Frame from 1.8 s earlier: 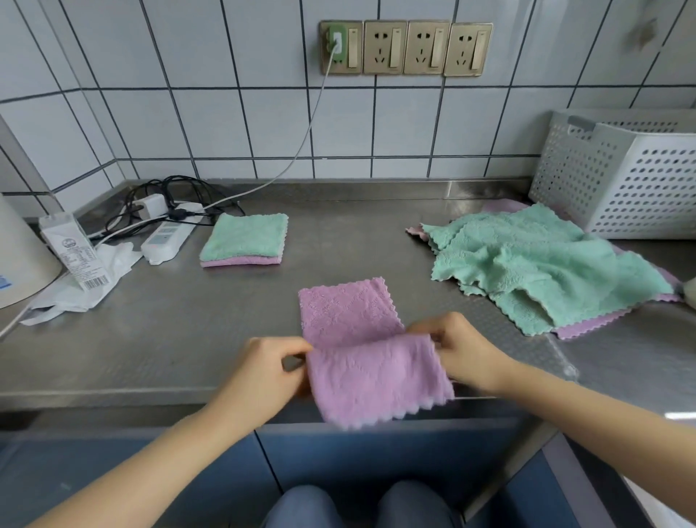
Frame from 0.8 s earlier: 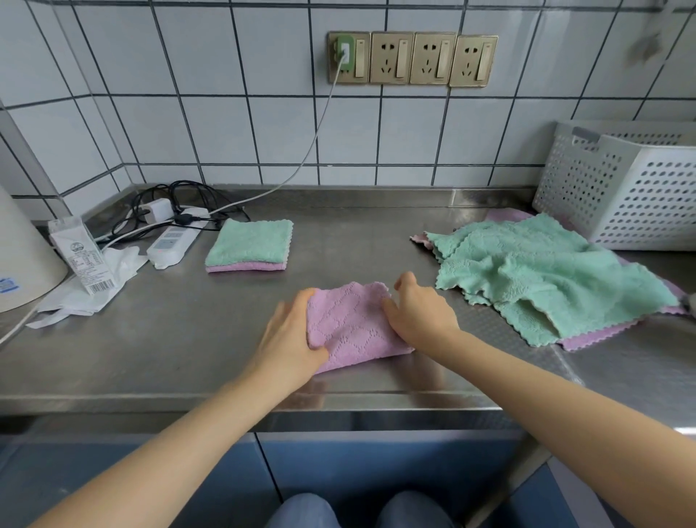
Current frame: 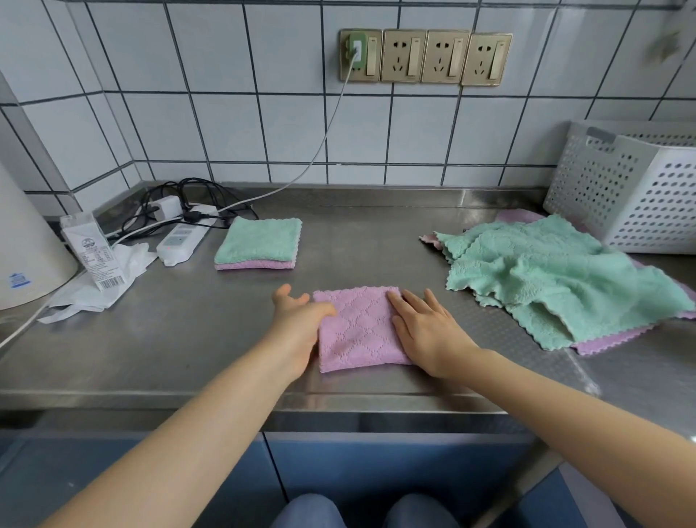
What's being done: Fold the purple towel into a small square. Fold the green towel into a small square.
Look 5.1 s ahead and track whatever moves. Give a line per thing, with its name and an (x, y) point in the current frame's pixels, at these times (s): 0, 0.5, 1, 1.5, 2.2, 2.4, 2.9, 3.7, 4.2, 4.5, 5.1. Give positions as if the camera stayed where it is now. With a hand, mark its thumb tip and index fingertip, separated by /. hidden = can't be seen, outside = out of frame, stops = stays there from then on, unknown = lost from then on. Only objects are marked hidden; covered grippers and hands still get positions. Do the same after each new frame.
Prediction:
purple towel: (360, 328) (330, 282) (259, 235) stops
green towel with pink underside: (565, 275) (565, 275) (565, 275) (565, 275) (565, 275) (544, 270) (521, 260) (433, 294) (379, 364) (380, 344) (378, 331)
left hand: (333, 313)/(290, 283) (309, 277)/(300, 255) (235, 234)/(224, 226) (238, 231)/(241, 238) (438, 284)/(440, 273) (482, 293)/(491, 280) (465, 247)/(465, 255) (367, 169)/(368, 171) (300, 271)/(297, 271) (329, 293)/(330, 253) (335, 407)/(349, 366)
right hand: (395, 315)/(391, 291) (363, 288)/(359, 250) (292, 233)/(288, 220) (285, 234)/(293, 222) (508, 287)/(502, 274) (547, 301)/(551, 289) (599, 252)/(603, 267) (579, 167)/(566, 187) (466, 275)/(480, 282) (445, 290)/(440, 263) (469, 415)/(442, 372)

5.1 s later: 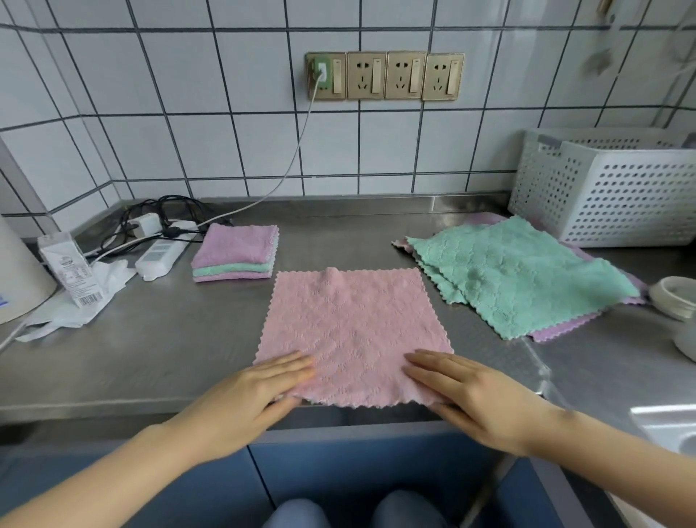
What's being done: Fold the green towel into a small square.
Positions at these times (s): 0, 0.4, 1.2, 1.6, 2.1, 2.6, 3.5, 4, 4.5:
green towel with pink underside: (352, 332) (353, 331) (353, 328) (351, 325) (348, 322) (350, 327) (370, 358) (362, 330) (356, 325)
left hand: (304, 400)/(320, 364) (258, 393)/(286, 378) (271, 302)/(254, 309) (270, 300)/(264, 307) (373, 384)/(370, 336) (300, 370)/(293, 340) (343, 379)/(366, 378) (325, 319)/(322, 338) (322, 316)/(316, 326)
right hand: (431, 401)/(407, 364) (463, 386)/(445, 382) (423, 299)/(438, 307) (423, 298)/(437, 301) (395, 351)/(379, 340) (440, 360)/(432, 354) (415, 376)/(401, 338) (388, 307)/(421, 330) (382, 295)/(394, 309)

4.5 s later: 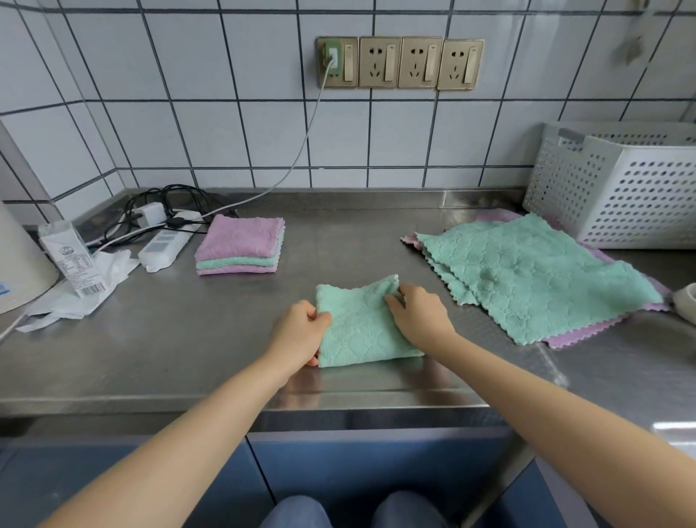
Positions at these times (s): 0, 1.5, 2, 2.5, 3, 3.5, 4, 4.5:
green towel with pink underside: (362, 324) (363, 324) (325, 257) (249, 234) (238, 234) (245, 235) (236, 233) (236, 233)
left hand: (327, 314)/(321, 325) (328, 304)/(302, 298) (293, 252)/(283, 219) (218, 230)/(211, 219) (200, 237)/(199, 225) (211, 235)/(219, 239) (267, 231)/(279, 214) (471, 305)/(491, 293)
right hand: (390, 294)/(402, 309) (398, 335)/(399, 300) (358, 273)/(367, 240) (273, 234)/(280, 223) (271, 235)/(267, 216) (274, 238)/(270, 225) (365, 273)/(358, 267) (508, 329)/(530, 330)

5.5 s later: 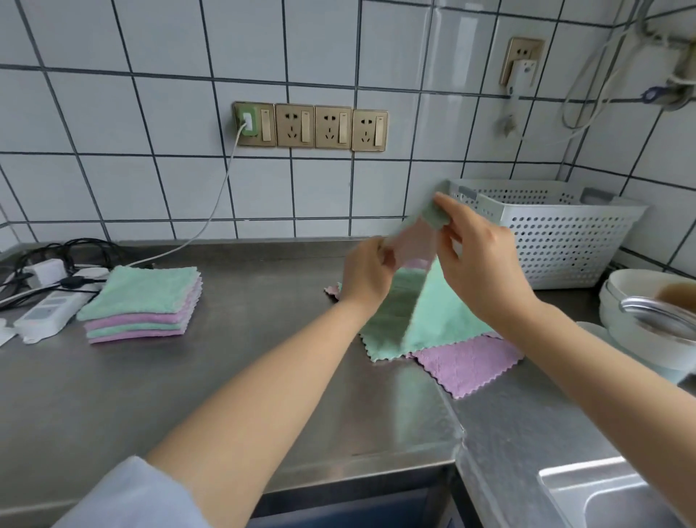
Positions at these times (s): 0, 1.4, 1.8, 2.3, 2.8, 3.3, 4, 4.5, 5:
green towel with pink underside: (435, 278) (285, 421) (293, 387) (277, 368) (271, 377) (255, 395) (266, 353) (264, 354) (258, 358)
left hand: (385, 256)/(388, 265) (168, 341)/(148, 356) (207, 316)/(208, 290) (249, 459)/(262, 392) (124, 465)/(207, 419) (126, 446)/(137, 441) (174, 332)/(155, 344) (182, 336)/(186, 327) (219, 412)/(214, 368)
right hand: (449, 231)/(440, 197) (347, 321)/(353, 335) (332, 315)/(339, 289) (282, 446)/(280, 390) (364, 447)/(330, 438) (340, 428)/(347, 423) (335, 321)/(340, 322) (344, 323)/(350, 307) (357, 397)/(339, 381)

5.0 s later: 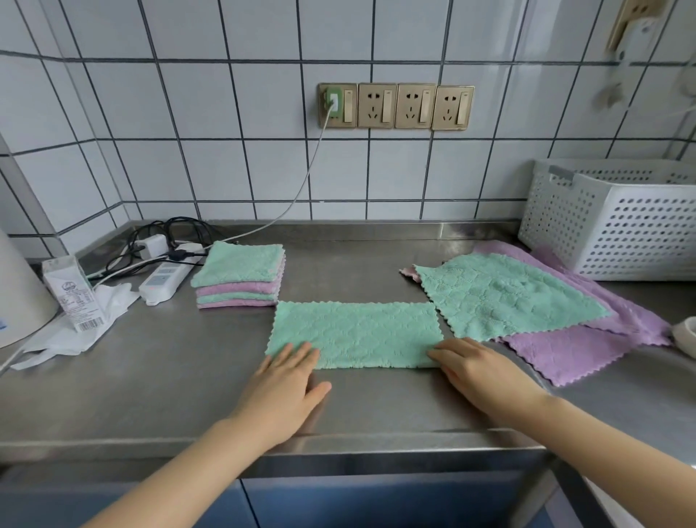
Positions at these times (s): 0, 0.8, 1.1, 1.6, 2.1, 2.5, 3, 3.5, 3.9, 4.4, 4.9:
green towel with pink underside: (357, 334) (366, 388) (358, 408) (348, 360) (349, 357) (356, 360) (352, 358) (318, 299) (237, 232) (245, 257) (248, 261)
left hand: (332, 379)/(320, 340) (341, 428)/(375, 385) (293, 427)/(325, 412) (303, 359)/(298, 373) (306, 346)/(291, 358) (340, 358)/(335, 326) (325, 346)/(285, 308) (283, 288)/(279, 265) (206, 218)/(201, 213) (217, 251)/(201, 237) (217, 260)/(214, 253)
right hand: (452, 378)/(435, 361) (435, 411)/(413, 356) (408, 432)/(391, 421) (379, 327)/(393, 342) (381, 322)/(391, 336) (384, 343)/(369, 326) (390, 343)/(386, 326) (351, 301)/(347, 310) (266, 230)/(266, 234) (272, 263)/(272, 262) (281, 261)/(285, 252)

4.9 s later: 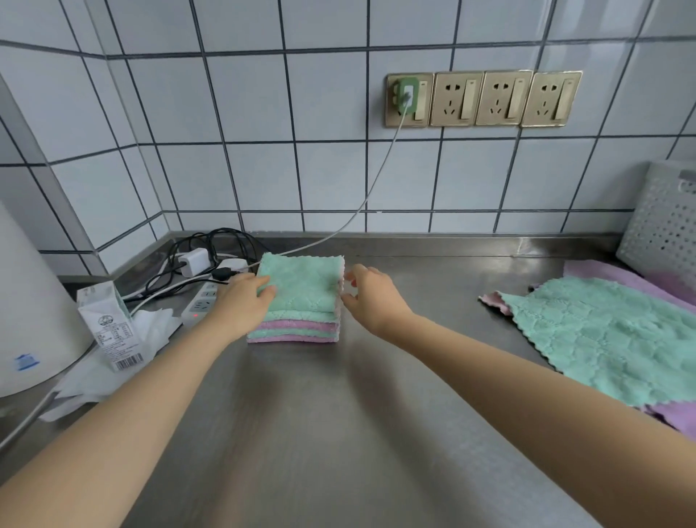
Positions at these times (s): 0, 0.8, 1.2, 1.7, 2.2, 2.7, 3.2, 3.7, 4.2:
green towel with pink underside: (614, 335) (614, 335) (618, 333) (586, 281) (522, 321) (438, 393) (444, 416) (452, 401) (455, 393)
left hand: (270, 285)/(265, 275) (563, 394)/(572, 369) (576, 394)/(583, 388) (576, 314)/(574, 332) (427, 310)/(445, 308) (375, 245)/(379, 256) (358, 324)/(364, 321) (487, 504)/(473, 423) (402, 494)/(500, 474)
right hand: (346, 290)/(348, 277) (596, 406)/(606, 399) (613, 431)/(616, 412) outside outside outside/(679, 248) (555, 325)/(550, 332) (550, 467)/(514, 424) (632, 527)/(557, 484)

